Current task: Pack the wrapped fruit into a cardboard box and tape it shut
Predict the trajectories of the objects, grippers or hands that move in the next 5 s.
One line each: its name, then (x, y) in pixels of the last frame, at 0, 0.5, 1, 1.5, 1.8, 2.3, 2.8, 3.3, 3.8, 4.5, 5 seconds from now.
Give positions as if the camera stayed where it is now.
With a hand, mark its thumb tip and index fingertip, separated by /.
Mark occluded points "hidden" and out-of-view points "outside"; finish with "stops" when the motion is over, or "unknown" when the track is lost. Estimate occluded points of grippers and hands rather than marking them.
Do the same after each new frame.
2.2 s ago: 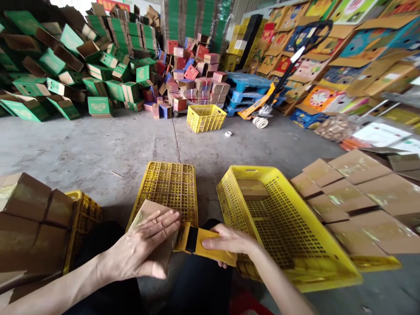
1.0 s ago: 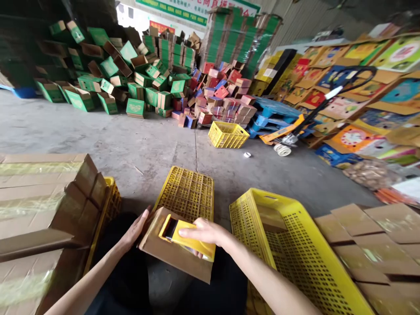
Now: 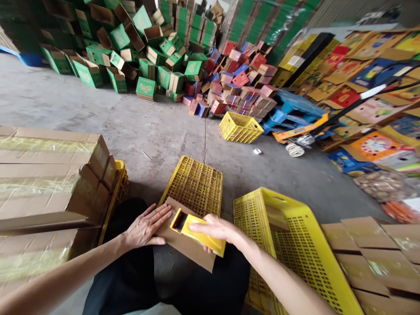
small brown cardboard box: (184, 238) (186, 240) (186, 238) (186, 240) (185, 234) (185, 236) (184, 235) (186, 236) (187, 235) (189, 233) (184, 227)
yellow tape dispenser: (198, 233) (202, 237) (210, 243) (210, 244) (213, 245) (214, 247) (219, 251) (219, 251) (228, 258) (238, 268) (227, 261)
left hand: (165, 245)/(173, 213) (172, 256)/(180, 215) (173, 256)/(181, 214) (184, 264)/(190, 220) (183, 260)/(190, 218) (189, 264)/(194, 221) (189, 264)/(194, 220) (195, 274)/(200, 227) (197, 277)/(201, 228) (200, 277)/(207, 233) (198, 274)/(208, 229)
right hand: (189, 226)/(199, 238) (195, 230)/(201, 241) (204, 237)/(211, 247) (204, 235)/(210, 247) (206, 237)/(211, 248) (207, 237)/(213, 249) (213, 240)/(218, 252) (212, 242)/(219, 253) (221, 249)/(227, 259) (234, 258)/(239, 264) (223, 251)/(226, 258)

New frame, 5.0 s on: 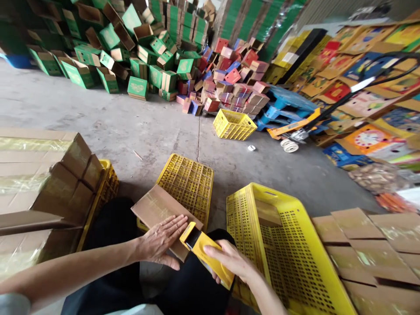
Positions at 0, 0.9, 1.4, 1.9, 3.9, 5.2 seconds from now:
yellow tape dispenser: (207, 254) (217, 265) (224, 275) (227, 275) (230, 257) (204, 240)
left hand: (178, 267)/(189, 223) (184, 276)/(195, 231) (185, 275)/(195, 231) (193, 285)/(204, 240) unknown
right hand: (203, 244)/(208, 250) (214, 256)/(217, 260) (221, 265)/(223, 270) (226, 268)/(224, 270) (221, 250)/(236, 256) (196, 233)/(211, 240)

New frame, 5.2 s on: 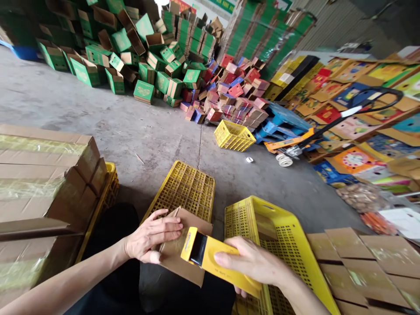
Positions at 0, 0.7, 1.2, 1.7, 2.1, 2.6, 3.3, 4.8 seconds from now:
small brown cardboard box: (178, 247) (182, 248) (185, 249) (187, 253) (187, 246) (189, 243) (189, 241) hidden
yellow tape dispenser: (220, 261) (225, 266) (223, 271) (233, 281) (231, 277) (239, 281) (242, 282) (230, 280)
left hand: (160, 268)/(182, 234) (164, 276)/(185, 243) (176, 310)/(196, 242) (176, 302)/(197, 246) (192, 314)/(207, 247) (184, 295)/(208, 244) (199, 305)/(215, 249) unknown
right hand: (213, 254)/(224, 261) (221, 260)/(226, 263) (220, 266)/(223, 272) (230, 276)/(230, 269) (233, 274)/(228, 266) (243, 278)/(233, 268) (249, 285)/(237, 272) (232, 280)/(227, 276)

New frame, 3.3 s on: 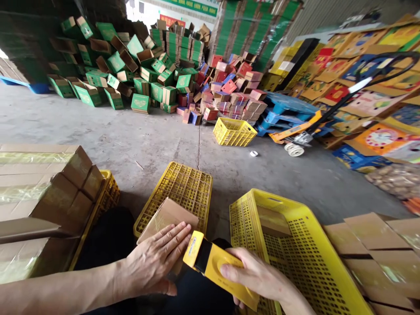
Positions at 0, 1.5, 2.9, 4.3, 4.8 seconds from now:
small brown cardboard box: (167, 230) hidden (163, 238) stops
yellow tape dispenser: (220, 268) (212, 268) (160, 221) (175, 235) (176, 238)
right hand: (221, 266)/(220, 260) (209, 266)/(212, 265) (154, 213)/(161, 227) (168, 226)/(175, 239) (170, 229)/(177, 242)

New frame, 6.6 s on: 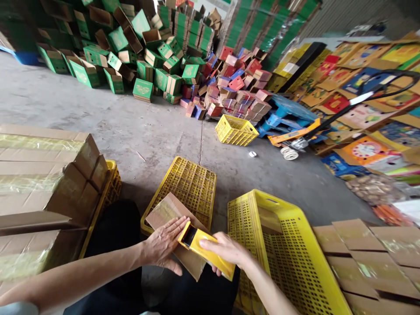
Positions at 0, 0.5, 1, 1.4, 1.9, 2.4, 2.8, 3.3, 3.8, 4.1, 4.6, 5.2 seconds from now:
small brown cardboard box: (178, 234) (179, 233) (171, 225) (171, 223) (171, 224) (171, 218) (171, 214) (171, 209) (173, 211) (173, 209) (174, 207) (174, 212)
yellow tape dispenser: (206, 249) (216, 258) (203, 249) (205, 246) (213, 255) (213, 258) (218, 264) (208, 248) (218, 263) (216, 263) (219, 269) (208, 259)
left hand: (181, 273)/(191, 224) (182, 268)/(192, 223) (169, 249)/(181, 215) (178, 262)/(189, 222) (178, 260)/(189, 220) unknown
right hand: (199, 239)/(206, 252) (209, 245)/(215, 255) (200, 241)/(204, 251) (201, 239)/(205, 249) (209, 246)/(212, 256) (210, 248)/(215, 256) (216, 255)/(220, 262) (206, 240)/(210, 248) (214, 249)/(216, 259) (214, 252)/(217, 260) (219, 260)/(218, 267) (206, 250)/(207, 260)

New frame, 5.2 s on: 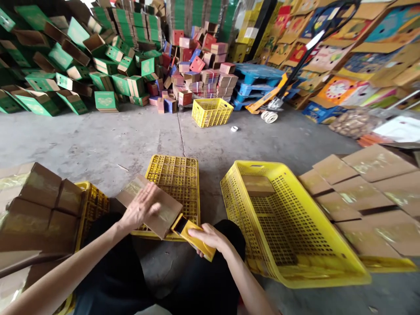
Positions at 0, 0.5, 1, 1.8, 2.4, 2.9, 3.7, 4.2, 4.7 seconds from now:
small brown cardboard box: (150, 207) (147, 210) (174, 234) (145, 239) (141, 231) (142, 228) (143, 228) (146, 229) (148, 232)
yellow tape dispenser: (194, 237) (194, 240) (206, 240) (181, 234) hidden hidden (193, 231) (206, 237) (211, 236)
left hand: (157, 206)/(156, 186) (134, 184)/(132, 193) (150, 213)/(159, 220) (126, 268)/(148, 236) (120, 241)/(140, 231) (122, 285)/(150, 225) (133, 293)/(157, 219) (140, 293)/(160, 221) (159, 289)/(169, 221)
right hand: (190, 230)/(194, 238) (189, 233)/(193, 239) (195, 235)/(213, 236) (168, 230)/(190, 233) unknown

